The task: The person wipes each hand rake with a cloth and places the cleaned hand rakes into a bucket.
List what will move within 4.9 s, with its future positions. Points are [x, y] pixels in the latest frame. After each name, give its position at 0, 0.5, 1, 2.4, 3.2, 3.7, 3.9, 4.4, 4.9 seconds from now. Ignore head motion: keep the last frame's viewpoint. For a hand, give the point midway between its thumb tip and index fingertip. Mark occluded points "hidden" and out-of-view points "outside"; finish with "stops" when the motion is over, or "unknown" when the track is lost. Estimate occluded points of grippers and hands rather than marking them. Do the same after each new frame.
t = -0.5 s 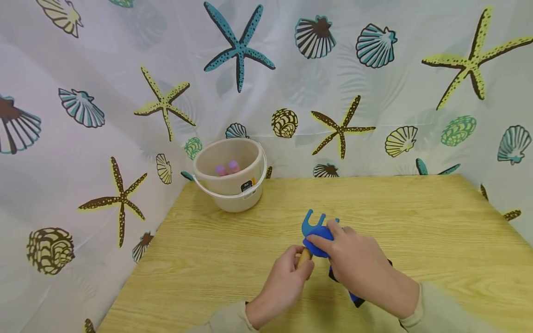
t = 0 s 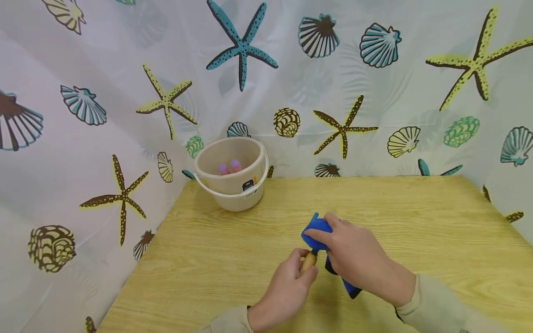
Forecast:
blue hand rake with wooden handle: [313, 253] [323, 256] [319, 251] [287, 205] [237, 142] [238, 156] [242, 161] hidden hidden
blue cloth with black trim: [320, 239] [327, 227] [321, 233] [362, 229] [380, 253] [388, 259] [390, 263] [387, 260] hidden
left hand: [317, 256] [324, 263] [322, 257] [280, 214] [230, 139] [233, 149] [237, 158] [240, 171] unknown
right hand: [316, 236] [321, 227] [320, 236] [343, 200] [357, 227] [366, 236] stops

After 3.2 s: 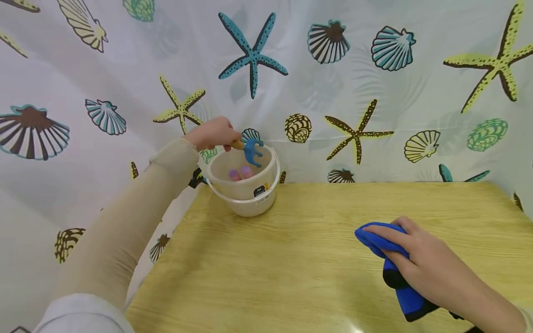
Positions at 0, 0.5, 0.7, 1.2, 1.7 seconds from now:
blue hand rake with wooden handle: [247, 148] [248, 162] [252, 167] hidden hidden
blue cloth with black trim: [393, 264] [402, 271] [405, 275] [402, 272] hidden
left hand: [240, 145] [244, 154] [247, 164] [251, 176] unknown
right hand: [369, 235] [379, 245] [380, 248] [377, 245] unknown

